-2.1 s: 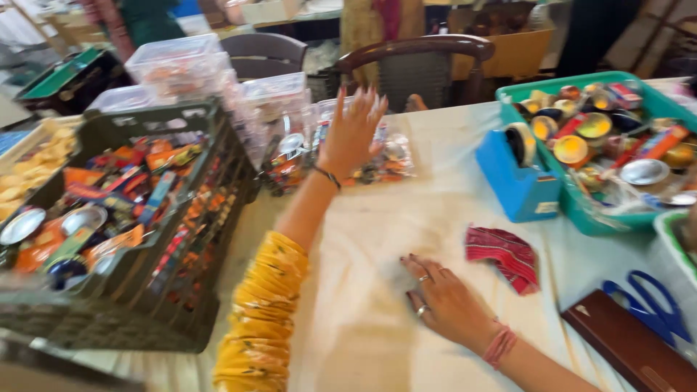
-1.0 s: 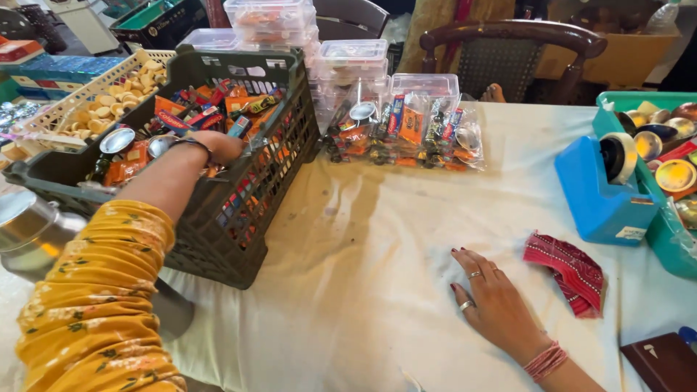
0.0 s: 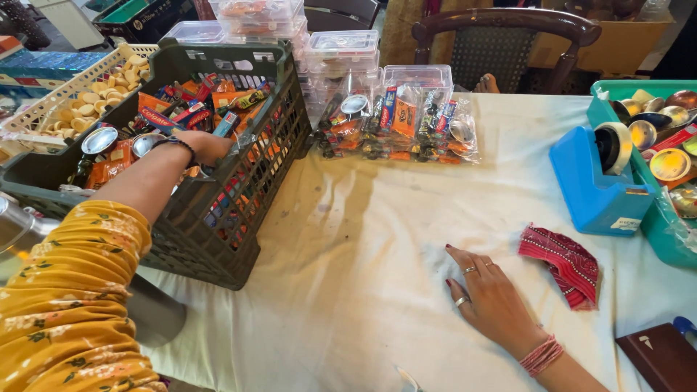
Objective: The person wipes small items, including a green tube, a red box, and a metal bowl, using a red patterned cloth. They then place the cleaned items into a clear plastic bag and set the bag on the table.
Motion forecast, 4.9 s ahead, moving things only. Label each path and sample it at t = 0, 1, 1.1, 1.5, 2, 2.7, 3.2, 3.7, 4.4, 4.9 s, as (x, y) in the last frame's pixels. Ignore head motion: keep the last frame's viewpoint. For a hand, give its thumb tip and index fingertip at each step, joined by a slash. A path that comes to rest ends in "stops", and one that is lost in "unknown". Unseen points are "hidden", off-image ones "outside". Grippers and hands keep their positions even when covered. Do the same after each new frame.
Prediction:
small red and blue toothpaste box: hidden hidden hidden hidden hidden hidden (305, 86) (474, 237) (454, 239) (454, 239)
left hand: (226, 165)/(221, 161) (236, 148)/(215, 162) (236, 150)/(221, 163) (233, 154)/(215, 167) (234, 138)/(213, 146) (248, 156)/(222, 155) (318, 104)/(310, 91) (472, 236)/(460, 206) (246, 130)/(235, 130) (220, 155)/(214, 149)

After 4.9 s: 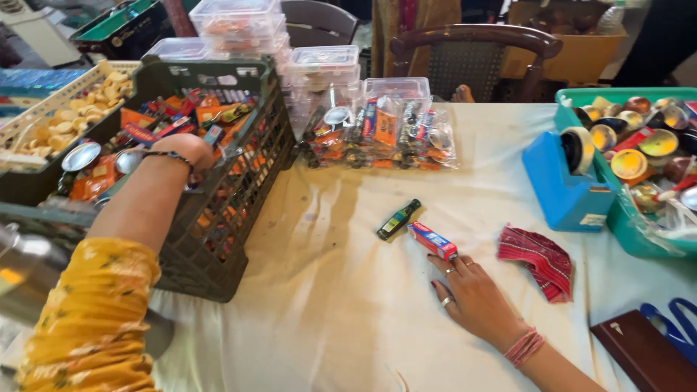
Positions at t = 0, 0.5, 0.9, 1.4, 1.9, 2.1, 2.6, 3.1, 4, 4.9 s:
red patterned cloth: (539, 257) (539, 257) (539, 257) (539, 257) (525, 238) (521, 236) (443, 261) (448, 242) (439, 241) (434, 242)
small red and blue toothpaste box: (432, 241) (432, 241) (445, 240) (430, 221) (414, 212) (407, 207) (405, 213) stops
orange sachet: hidden (384, 171) (417, 223) (439, 237) (427, 234) (421, 226) (446, 231) (440, 236) (428, 245) (454, 231)
left hand: (202, 170)/(197, 164) (370, 186)/(377, 176) (420, 248)/(419, 234) (436, 271)/(441, 226) (433, 262)/(435, 226) (427, 253)/(423, 215) (440, 280)/(433, 226) (434, 262)/(432, 222) stops
right hand: (439, 286)/(434, 255) (442, 290)/(442, 274) (445, 282)/(447, 259) (443, 291)/(439, 259) (522, 255)/(535, 242) (530, 261)/(533, 244) (450, 272)/(445, 245) (459, 268)/(444, 240) (445, 265)/(450, 238) (464, 267)/(443, 249)

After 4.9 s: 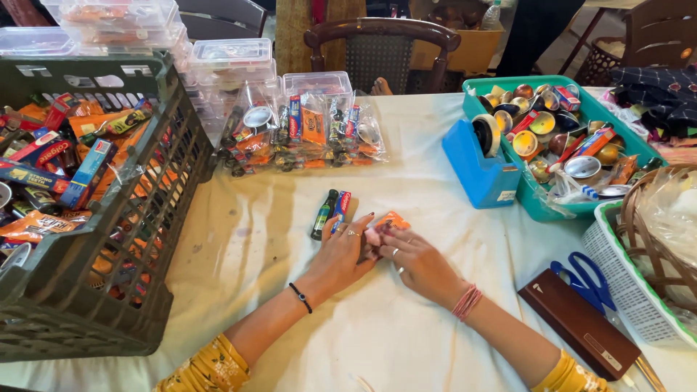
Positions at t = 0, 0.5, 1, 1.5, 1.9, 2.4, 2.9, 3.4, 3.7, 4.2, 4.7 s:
red patterned cloth: (374, 240) (407, 217) (404, 216) (401, 220) (388, 228) (377, 236) (377, 234) (384, 228) (400, 223) (393, 232) (416, 236)
orange sachet: (390, 224) (388, 235) (385, 232) (377, 234) (370, 237) (391, 228) (393, 228) (391, 230) (370, 239) (376, 232) (369, 243)
left hand: (375, 259)/(369, 216) (387, 262)/(384, 227) (392, 270)/(393, 232) (370, 226)/(381, 225) (355, 216)/(379, 220) (346, 215)/(383, 221) (344, 221)/(376, 226) (344, 226)/(370, 234) (349, 219)/(384, 222) (344, 219)/(385, 223) (379, 247)/(386, 229)
right hand: (403, 258)/(381, 244) (412, 232)/(406, 214) (409, 231)/(404, 214) (399, 240)/(404, 215) (405, 244)/(394, 222) (383, 270)/(370, 243) (380, 274)/(375, 253) (384, 267)/(372, 245) (397, 260)/(381, 240) (388, 272)/(369, 248) (397, 240)/(400, 226)

